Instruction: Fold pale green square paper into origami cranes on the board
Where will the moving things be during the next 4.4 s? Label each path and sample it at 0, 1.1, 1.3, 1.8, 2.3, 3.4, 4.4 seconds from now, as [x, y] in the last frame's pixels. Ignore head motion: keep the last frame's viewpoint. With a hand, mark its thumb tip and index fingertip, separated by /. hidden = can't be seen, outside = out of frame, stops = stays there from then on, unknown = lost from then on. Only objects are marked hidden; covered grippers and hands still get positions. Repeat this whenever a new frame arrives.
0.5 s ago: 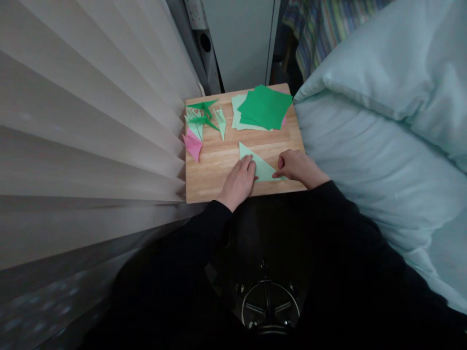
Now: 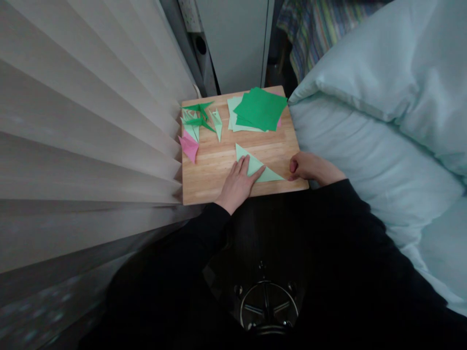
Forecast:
pale green creased origami sheet: [254, 168] [254, 172] [255, 171] [241, 166] [241, 165] [247, 211] [254, 194]
left hand: [246, 179]/[264, 167] [258, 184]/[259, 166] [257, 183]/[260, 166] [251, 180]/[244, 160] [249, 173]/[248, 165] [257, 170]/[252, 176] [247, 163]/[242, 169]

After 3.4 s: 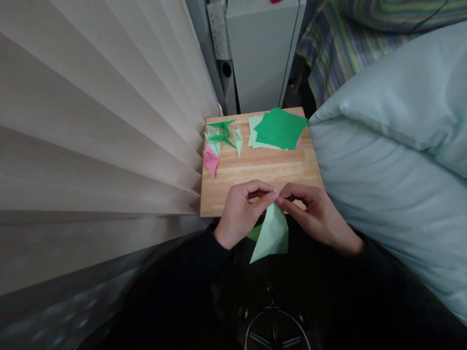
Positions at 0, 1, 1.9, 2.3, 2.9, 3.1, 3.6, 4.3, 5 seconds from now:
pale green creased origami sheet: [272, 233] [275, 213] [275, 195] [273, 192] [269, 190] [268, 190] [269, 179] [268, 177] [274, 193]
left hand: [284, 193]/[277, 198] [269, 182]/[263, 187] [269, 198]/[266, 176] [268, 195]/[265, 175] [269, 204]/[264, 174] [265, 198]/[265, 174] [258, 189]/[261, 170] [265, 191]/[269, 176] [262, 199]/[269, 170]
right hand: [273, 200]/[279, 211] [269, 197]/[278, 204] [275, 184]/[279, 181] [274, 186]/[273, 179] [266, 189]/[267, 171] [265, 192]/[267, 171] [270, 194]/[268, 192] [270, 195]/[269, 197] [272, 188]/[278, 176]

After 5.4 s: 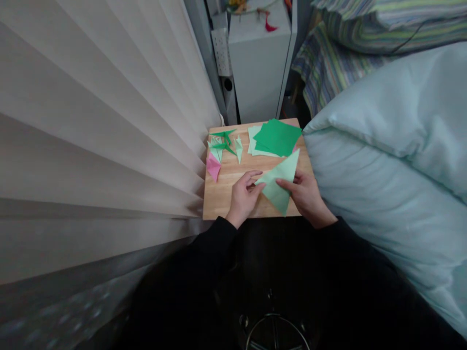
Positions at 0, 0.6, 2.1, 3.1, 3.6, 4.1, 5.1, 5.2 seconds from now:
pale green creased origami sheet: [279, 183] [274, 192] [263, 195] [264, 188] [262, 185] [262, 184] [266, 189] [266, 188]
left hand: [265, 183]/[261, 172] [265, 186]/[261, 180] [254, 191]/[252, 184] [258, 196]/[263, 179] [267, 197]/[266, 178] [272, 205]/[270, 182] [275, 209]/[267, 181] [275, 209]/[267, 182]
right hand: [275, 182]/[277, 175] [273, 193]/[279, 181] [265, 190]/[274, 185] [267, 195]/[261, 179] [271, 202]/[268, 177] [278, 205]/[276, 184] [277, 159]/[295, 148] [277, 160]/[294, 148]

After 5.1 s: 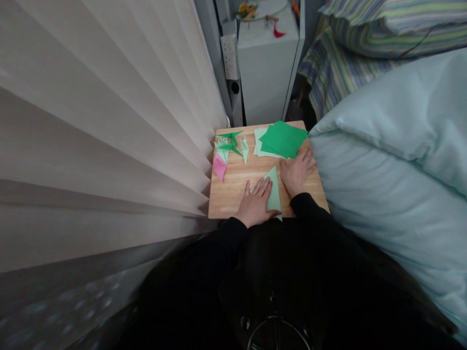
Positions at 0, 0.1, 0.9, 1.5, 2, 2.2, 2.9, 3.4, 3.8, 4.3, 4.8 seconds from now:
pale green creased origami sheet: [271, 190] [271, 189] [273, 203] [270, 203] [271, 198] [268, 197] [269, 193] [268, 185] [270, 181] [265, 180] [275, 183]
left hand: [279, 210]/[272, 183] [280, 210]/[272, 183] [270, 204]/[271, 194] [265, 188]/[268, 176] [267, 194]/[269, 177] [268, 192]/[265, 175] [264, 191]/[259, 173] [262, 181]/[257, 167] [257, 175]/[266, 179] [263, 178]/[270, 180] [265, 189]/[264, 189]
right hand: [282, 161]/[300, 150] [282, 162]/[299, 151] [280, 196]/[279, 186] [277, 195]/[270, 185] [273, 189]/[265, 178] [272, 190]/[265, 178] [289, 198]/[285, 198] [273, 186]/[278, 192] [279, 178]/[280, 175] [265, 196]/[266, 176] [281, 177]/[278, 183]

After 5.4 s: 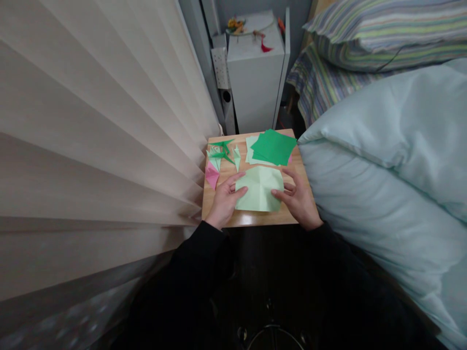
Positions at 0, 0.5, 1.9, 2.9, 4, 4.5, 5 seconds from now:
pale green creased origami sheet: [259, 189] [259, 202] [271, 200] [269, 192] [266, 203] [261, 196] [248, 185]
left hand: [251, 188]/[243, 172] [258, 192]/[256, 190] [265, 199]/[260, 202] [270, 213]/[266, 213] [263, 195]/[258, 195] [250, 184]/[248, 190] [236, 176]/[232, 184]
right hand: [270, 191]/[278, 174] [264, 197]/[266, 198] [273, 186]/[274, 188] [264, 199]/[267, 201] [259, 198]/[261, 202] [258, 199]/[259, 197] [265, 193]/[269, 196]

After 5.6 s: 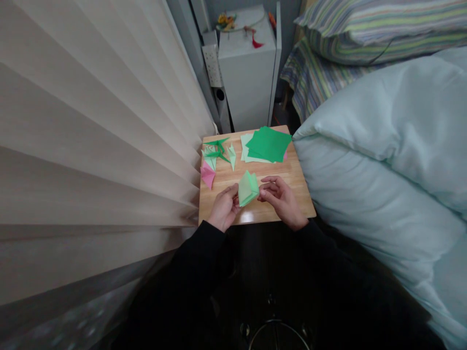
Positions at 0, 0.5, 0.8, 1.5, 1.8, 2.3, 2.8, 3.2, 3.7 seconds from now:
pale green creased origami sheet: [248, 189] [251, 191] [258, 187] [249, 184] [260, 216] outside hidden hidden hidden
left hand: [240, 184]/[240, 189] [246, 185]/[247, 187] [253, 186]/[257, 186] [242, 184]/[241, 174] [248, 216]/[242, 198] unknown
right hand: [259, 192]/[263, 183] [258, 192]/[265, 185] [264, 188]/[267, 185] [274, 188]/[278, 177] [289, 223]/[292, 192] unknown

